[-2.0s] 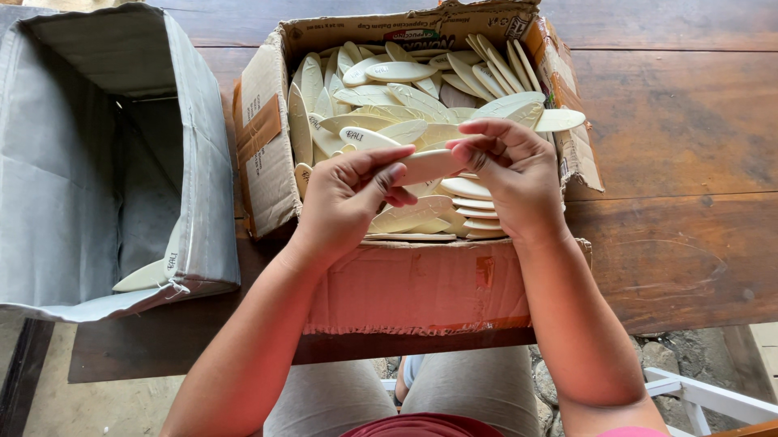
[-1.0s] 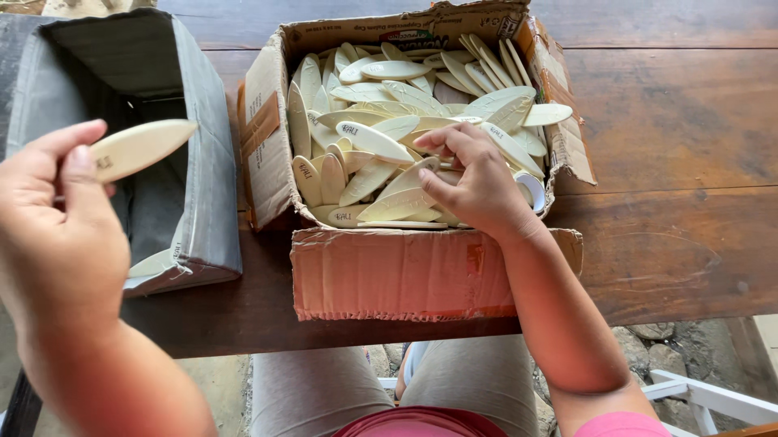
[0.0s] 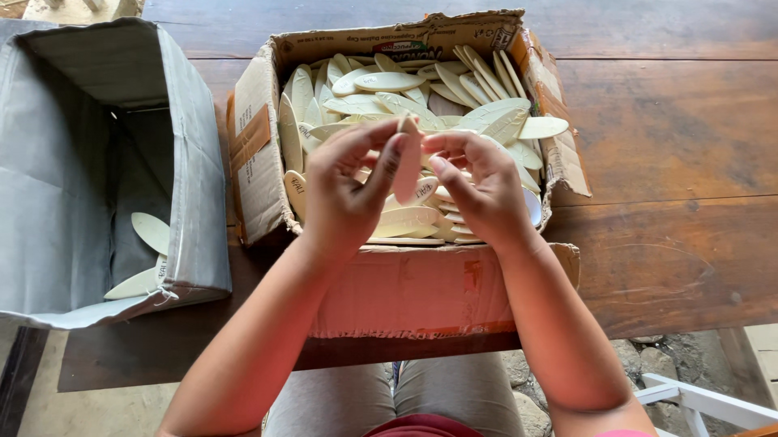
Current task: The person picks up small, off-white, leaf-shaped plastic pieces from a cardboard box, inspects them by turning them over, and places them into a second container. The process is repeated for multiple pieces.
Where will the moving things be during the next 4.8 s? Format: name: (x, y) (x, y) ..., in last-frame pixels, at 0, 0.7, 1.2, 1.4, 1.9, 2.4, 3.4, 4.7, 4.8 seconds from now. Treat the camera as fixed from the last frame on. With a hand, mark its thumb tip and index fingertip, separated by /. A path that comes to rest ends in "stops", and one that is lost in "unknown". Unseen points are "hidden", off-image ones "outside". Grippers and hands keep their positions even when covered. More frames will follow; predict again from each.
off-white leaf-shaped plastic piece: (407, 159) (411, 178) (408, 191) (408, 195) (414, 194) (411, 198) (421, 183) stops
left hand: (402, 140)/(409, 120) (401, 158)/(418, 137) (401, 154)/(413, 150) (399, 156)/(409, 160) (398, 152)/(407, 164) (380, 146)/(398, 169) (415, 165)/(416, 171) (409, 182)/(425, 169) (407, 176)/(423, 170)
right hand: (433, 159)/(424, 142) (407, 195)/(407, 191) (399, 214)/(408, 219) (406, 215)/(420, 222) (412, 216)/(418, 219) (407, 216)/(407, 219) (422, 186)/(419, 209) (426, 178)/(424, 217) (426, 180)/(424, 216)

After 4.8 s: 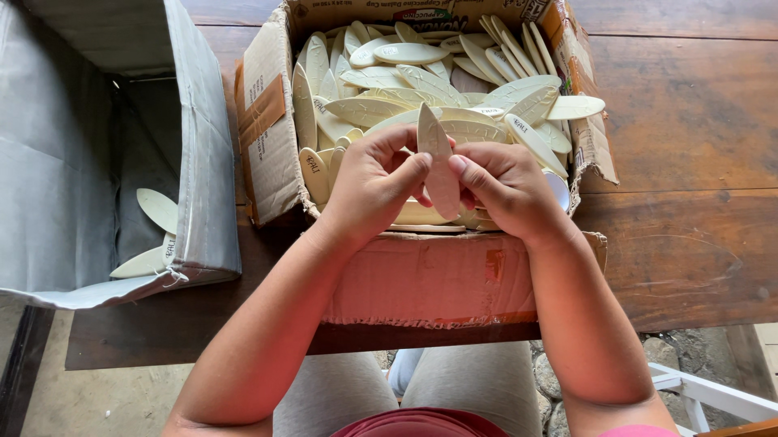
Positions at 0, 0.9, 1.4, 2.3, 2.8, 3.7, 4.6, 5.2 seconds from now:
off-white leaf-shaped plastic piece: (438, 161) (434, 171) (429, 177) (438, 165) (440, 161) (450, 168) (434, 134) (431, 133)
left hand: (432, 156)/(449, 149) (435, 152)/(439, 166) (422, 145)/(437, 153) (436, 160)/(450, 143) (433, 160)/(449, 137) (447, 168)/(457, 147) (421, 144)/(435, 131) (438, 143)/(443, 146)
right hand: (453, 160)/(448, 199) (451, 167)/(439, 191) (442, 174)/(427, 193) (443, 157)/(441, 193) (455, 158)/(439, 180) (447, 171)/(455, 192) (455, 173)/(437, 177) (441, 177)/(425, 175)

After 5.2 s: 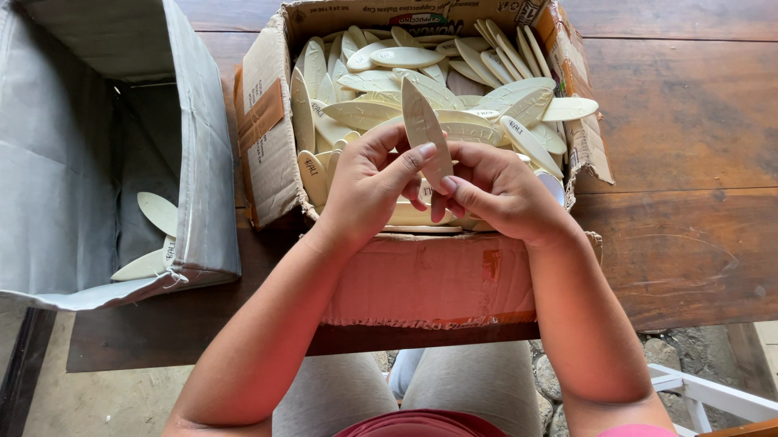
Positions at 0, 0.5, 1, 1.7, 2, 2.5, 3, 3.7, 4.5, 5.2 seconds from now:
off-white leaf-shaped plastic piece: (427, 135) (428, 133) (447, 130) (441, 128) (437, 133) (426, 147) (412, 150) (410, 155) (413, 153) (408, 141)
left hand: (433, 145)/(439, 148) (432, 143)/(440, 148) (444, 156)/(463, 137) (428, 149)/(451, 144) (416, 133)/(437, 128) (401, 123)/(433, 114) (421, 131)/(425, 127) (376, 110)/(428, 134) (391, 112)/(431, 133) (388, 114)/(432, 126)
right hand: (437, 178)/(421, 177) (443, 173)/(423, 170) (464, 172)/(452, 180) (454, 173)/(438, 167) (451, 172)/(438, 173) (441, 185)/(429, 189) (439, 183)/(428, 184) (439, 187)/(432, 199) (445, 176)/(434, 196) (452, 151)/(449, 191)

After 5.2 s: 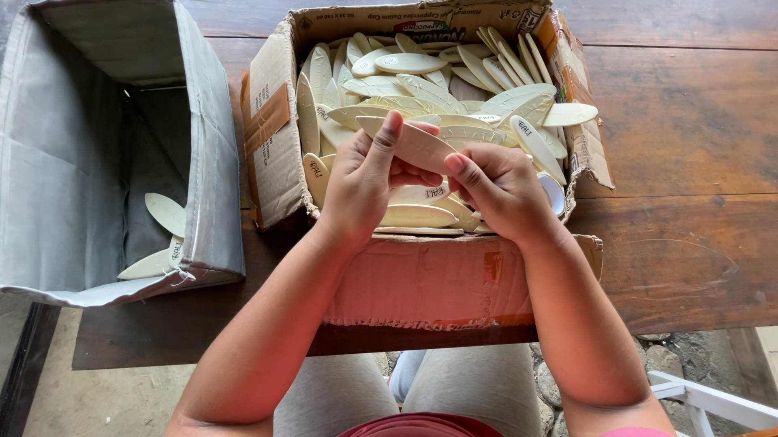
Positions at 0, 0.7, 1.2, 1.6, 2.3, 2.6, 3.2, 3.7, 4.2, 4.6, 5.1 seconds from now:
off-white leaf-shaped plastic piece: (411, 144) (420, 142) (413, 123) (289, 113) (180, 176) stops
off-white leaf-shaped plastic piece: (341, 177) (341, 177) (341, 177) (341, 177) (341, 177) (341, 177) (357, 160) (445, 126) (465, 132) stops
left hand: (392, 119)/(434, 130) (351, 107)/(434, 125) (356, 105)/(402, 108) (273, 143)/(264, 124) (225, 174)/(181, 174) (281, 172)/(260, 186) (363, 147)/(357, 125) (406, 115)/(411, 98) (395, 150)/(430, 127) (410, 157)/(432, 133) (408, 153)/(424, 142)
right hand: (454, 155)/(451, 195) (473, 143)/(458, 187) (513, 117)/(486, 167) (497, 117)/(465, 139) (429, 175)/(417, 157) (431, 171)/(420, 158) (438, 160)/(429, 146) (491, 126)/(477, 118) (525, 110)/(503, 105) stops

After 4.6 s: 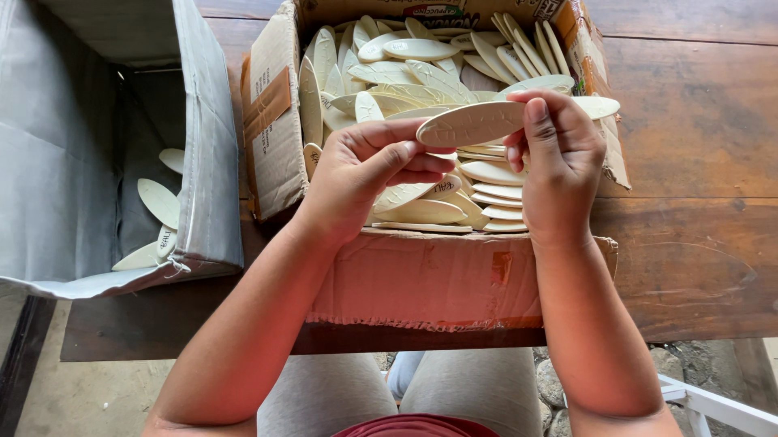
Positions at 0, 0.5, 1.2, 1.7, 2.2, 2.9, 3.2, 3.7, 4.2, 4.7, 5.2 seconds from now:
off-white leaf-shaped plastic piece: (474, 124) (472, 127) (467, 131) (462, 136) (480, 133) (485, 133) (487, 150) (492, 155) (484, 151) (488, 163) (479, 150)
left hand: (415, 148)/(440, 123) (413, 143)/(430, 132) (416, 143)/(424, 137) (419, 146)/(420, 143) (432, 149)/(433, 156) (436, 155)/(439, 163) (451, 186)/(457, 174) (457, 184)/(471, 184) (451, 180)/(465, 180) (449, 193)/(464, 199) (447, 178)/(459, 188)
right hand: (536, 101)/(513, 100) (536, 101)/(513, 100) (521, 105)/(504, 105) (512, 114)/(498, 113) (560, 107)/(510, 90) (526, 129)/(498, 104) (533, 131)/(512, 114) (479, 150)/(472, 148) (510, 128)/(496, 114) (544, 112)/(513, 133) (518, 131)/(494, 104)

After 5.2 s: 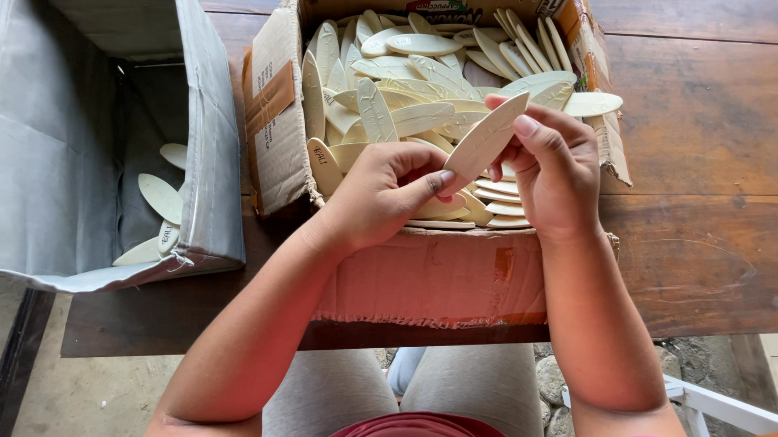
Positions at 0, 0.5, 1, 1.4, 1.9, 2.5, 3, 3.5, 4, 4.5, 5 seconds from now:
off-white leaf-shaped plastic piece: (484, 144) (443, 191) (422, 198) (415, 204) (421, 200) (419, 205) (419, 205) (412, 210) (409, 205) (407, 211) (406, 214)
left hand: (452, 172)/(464, 182) (442, 144)/(443, 141) (440, 145)/(442, 141) (447, 155)/(450, 150) (445, 155)/(447, 147) (445, 162)/(448, 151) (449, 163)/(452, 154) (447, 167)/(448, 160) (441, 155)/(442, 151) (441, 165)/(444, 156) (445, 165)/(447, 158)
right hand: (523, 124)/(498, 98) (454, 176)/(455, 158) (459, 163)/(459, 148) (452, 164)/(455, 156) (461, 161)/(462, 154) (456, 162)/(456, 160) (461, 162)/(456, 165) (451, 168)/(453, 167) (447, 166)/(449, 160) (449, 167)/(451, 163) (445, 167)/(453, 166)

